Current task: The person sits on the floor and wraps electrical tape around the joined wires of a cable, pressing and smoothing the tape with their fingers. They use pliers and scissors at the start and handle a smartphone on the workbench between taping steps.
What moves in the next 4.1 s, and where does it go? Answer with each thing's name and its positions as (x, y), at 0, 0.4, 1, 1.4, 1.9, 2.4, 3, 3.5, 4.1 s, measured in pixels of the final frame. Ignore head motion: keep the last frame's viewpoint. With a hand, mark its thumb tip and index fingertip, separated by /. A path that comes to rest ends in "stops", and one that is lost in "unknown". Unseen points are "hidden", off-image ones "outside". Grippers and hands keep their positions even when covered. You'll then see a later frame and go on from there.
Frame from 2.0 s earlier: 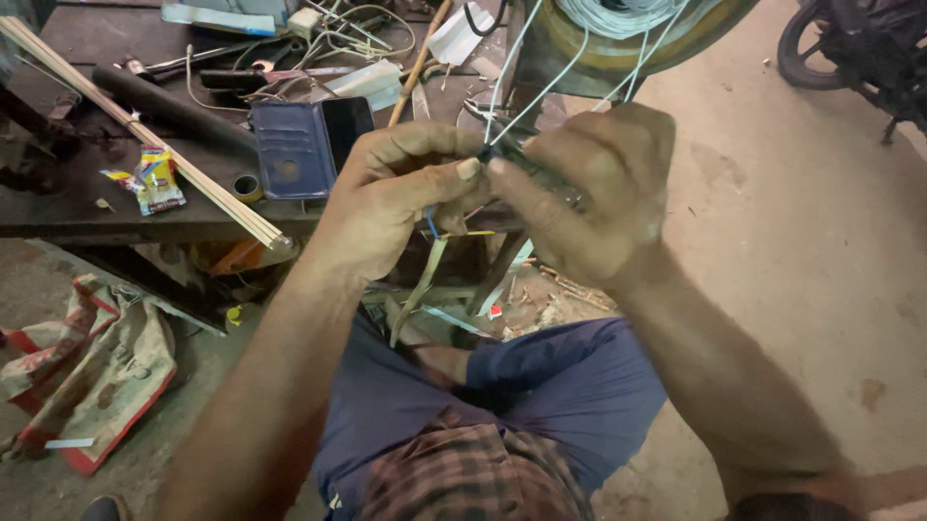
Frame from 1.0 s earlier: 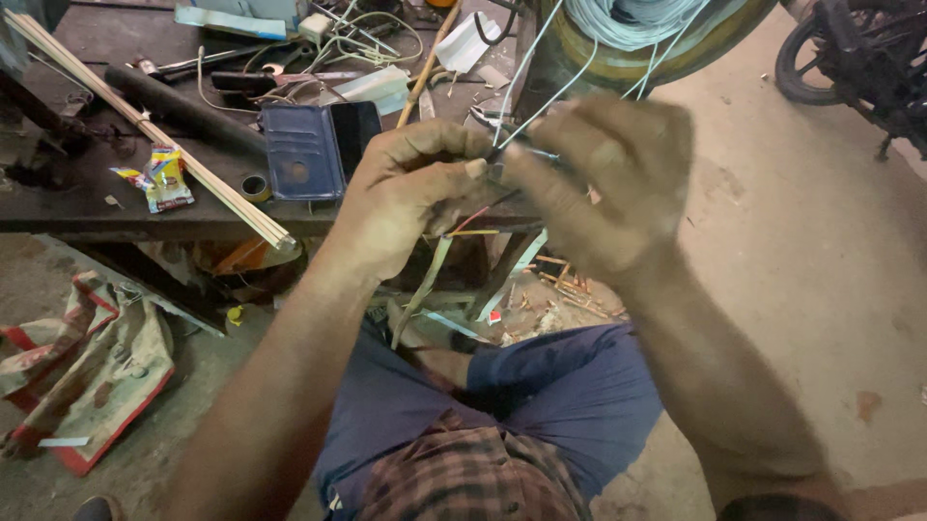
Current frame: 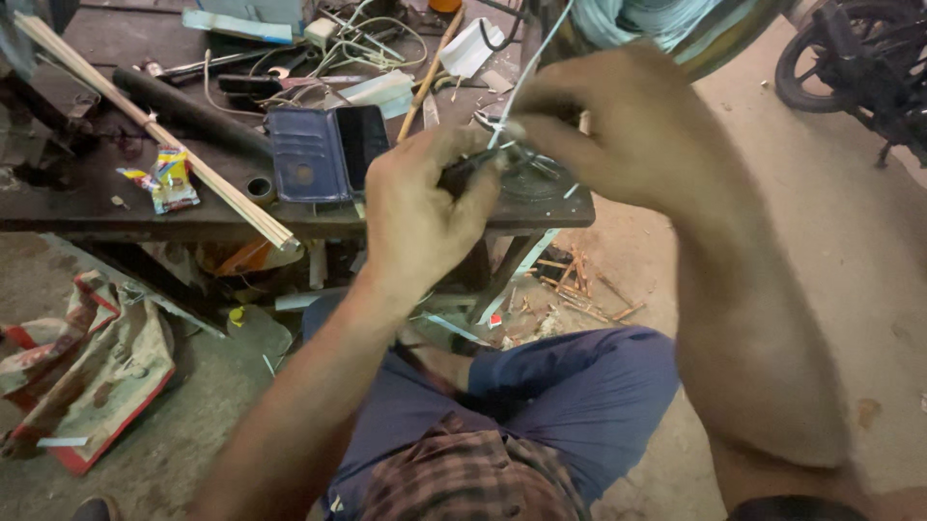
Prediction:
grey cable with coloured wires spliced to white leads: (463, 171) (448, 223) (439, 231) (466, 166) (443, 224) (443, 233) (446, 234) (446, 232) (464, 169)
left hand: (493, 164)/(486, 141) (503, 166)/(503, 158) (466, 149)/(482, 150) (484, 156)/(464, 137) (493, 159)/(497, 148) (470, 162)/(484, 150) (463, 156)/(479, 146) (477, 164)/(488, 153) (485, 151)/(471, 129)
right hand: (522, 134)/(521, 111) (531, 152)/(503, 122) (500, 165)/(487, 142) (469, 103)/(444, 85) (514, 116)/(499, 87) (504, 150)/(482, 129) (502, 154)/(475, 125) (516, 117)/(505, 99) (448, 71)/(438, 51)

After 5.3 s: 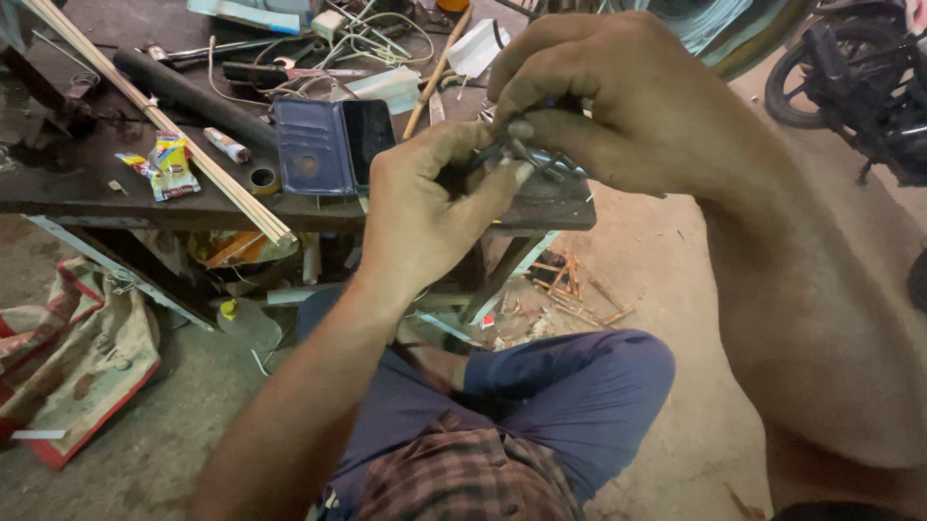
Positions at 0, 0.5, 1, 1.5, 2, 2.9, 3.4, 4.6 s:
grey cable with coloured wires spliced to white leads: (466, 174) (483, 172) (471, 163) (457, 219) (473, 158) (474, 158) (461, 226) (479, 225)
left hand: (518, 171)/(500, 143) (518, 163)/(493, 149) (504, 154)/(501, 147) (500, 176)/(502, 162) (484, 149)/(466, 126) (485, 164)/(496, 151) (456, 126)/(462, 132) (483, 170)/(466, 160)
right hand: (515, 136)/(502, 108) (498, 117)/(488, 96) (522, 125)/(488, 95) (523, 138)/(512, 120) (516, 132)/(513, 110) (513, 133)/(511, 114) (518, 147)/(487, 128) (518, 153)/(500, 132)

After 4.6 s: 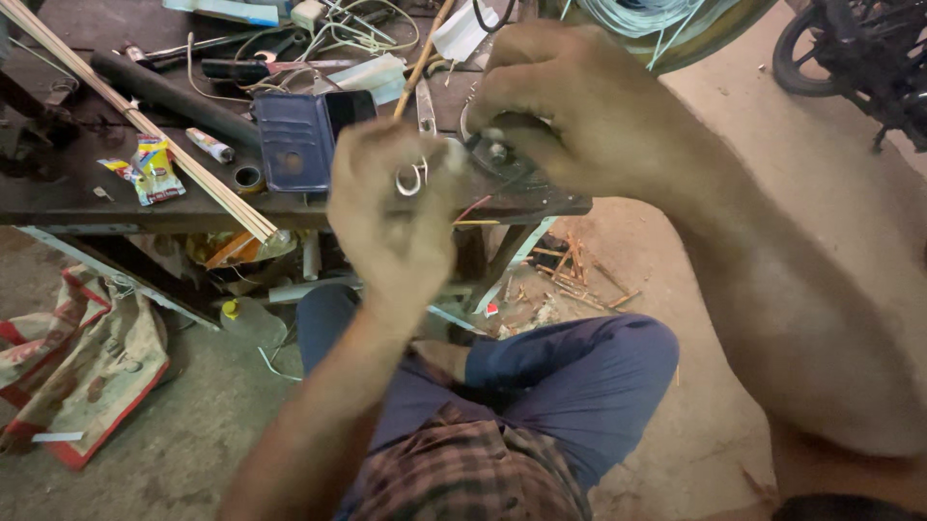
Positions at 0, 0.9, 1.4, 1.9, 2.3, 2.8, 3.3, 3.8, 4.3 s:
grey cable with coloured wires spliced to white leads: (458, 217) (480, 214) (472, 177) (451, 234) (451, 178) (464, 171) (449, 227) (447, 210) (470, 175)
left hand: (458, 158)/(439, 148) (463, 154)/(460, 149) (488, 205)/(471, 205) (464, 145)/(469, 145) (464, 179)/(446, 142) (487, 175)/(488, 174) (441, 144)/(434, 150) (465, 196)/(443, 148) (480, 188)/(478, 183)
right hand: (496, 138)/(474, 116) (502, 153)/(473, 134) (503, 151)/(487, 130) (502, 166)/(469, 142) (512, 166)/(484, 149) (505, 158)/(480, 139) (505, 174)/(480, 144) (509, 179)/(480, 158) (500, 162)/(481, 147)

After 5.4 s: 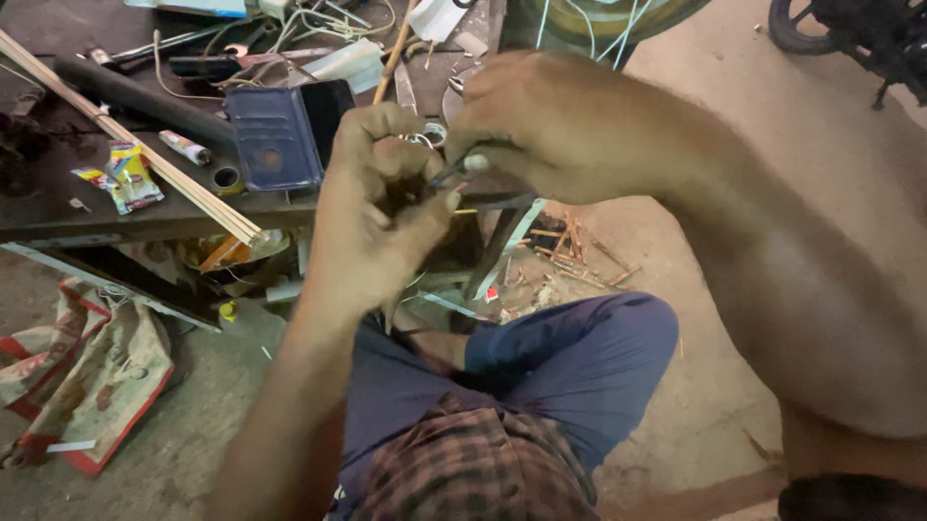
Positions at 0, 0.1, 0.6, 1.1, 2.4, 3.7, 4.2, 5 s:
grey cable with coloured wires spliced to white leads: (440, 185) (436, 179) (445, 210) (432, 206) (417, 214) (443, 221) (456, 198) hidden
roll of black electrical tape: (433, 135) (433, 135) (433, 135) hidden hidden (451, 150) (458, 155) (464, 162)
left hand: (449, 201)/(417, 144) (434, 173)/(414, 159) (444, 176)/(436, 167) (417, 167)/(414, 158) (387, 159)/(394, 156) (413, 192)/(414, 185) (404, 281)/(401, 270) (511, 209)/(520, 167)
right hand: (475, 189)/(463, 159) (472, 173)/(458, 154) (457, 152)/(444, 138) (456, 190)/(442, 137) (489, 68)/(489, 63) (443, 157)/(440, 117) (439, 162)/(452, 138) (439, 170)/(455, 156)

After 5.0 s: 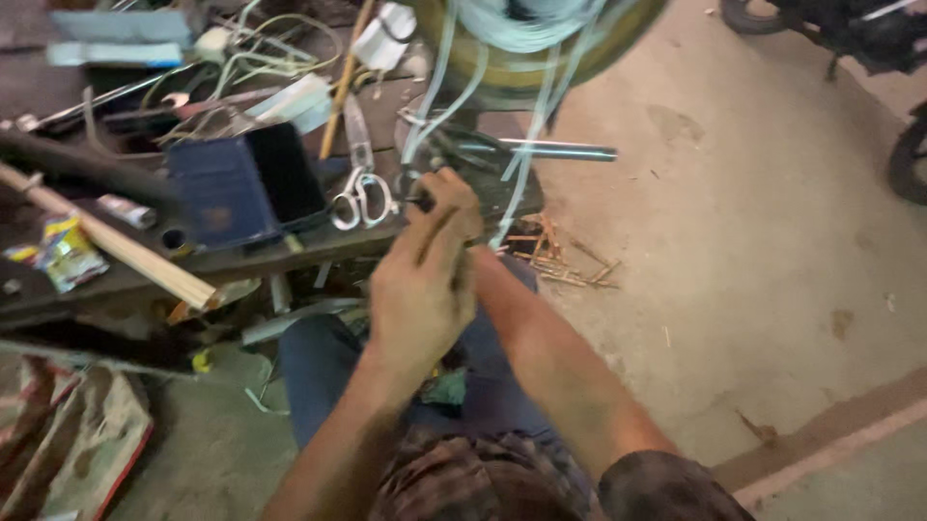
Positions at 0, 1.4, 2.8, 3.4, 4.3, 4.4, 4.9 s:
grey cable with coloured wires spliced to white leads: hidden (448, 257) (448, 257) (451, 274) (426, 211) (437, 225) (450, 226)
roll of black electrical tape: (422, 194) (563, 313) (532, 333) (575, 296) (639, 225) (637, 218) (662, 214)
left hand: (464, 255)/(466, 214) (542, 342)/(552, 318) (478, 332)/(492, 329) (506, 297)/(494, 281) (343, 87)/(354, 105) (364, 116)/(367, 131) (520, 266)/(508, 190)
right hand: (396, 206)/(411, 190) (545, 353)/(564, 328) (538, 383)/(555, 347) (586, 328)/(585, 303) (679, 266)/(658, 226) (675, 263)/(680, 213) (705, 247)/(647, 206)

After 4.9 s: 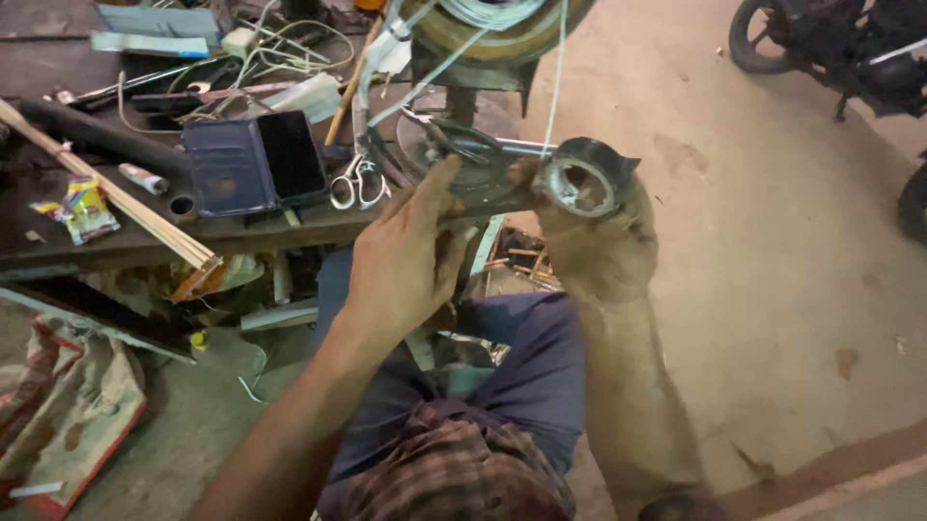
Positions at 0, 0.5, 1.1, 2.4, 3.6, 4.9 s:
grey cable with coloured wires spliced to white leads: (406, 191) (421, 226) (434, 227) (417, 214) (401, 217) (426, 229)
roll of black electrical tape: (587, 178) (485, 216) (463, 220) (461, 247) (468, 263) (480, 254)
left hand: (467, 232)/(452, 154) (429, 236)/(419, 171) (424, 219)/(415, 157) (442, 264)/(441, 236) (437, 265)/(437, 232) (430, 246)/(437, 212)
right hand: (623, 209)/(575, 172) (499, 239)/(501, 223) (470, 247)/(469, 232) (479, 277)/(480, 248) (494, 265)/(468, 246) (471, 231)/(457, 227)

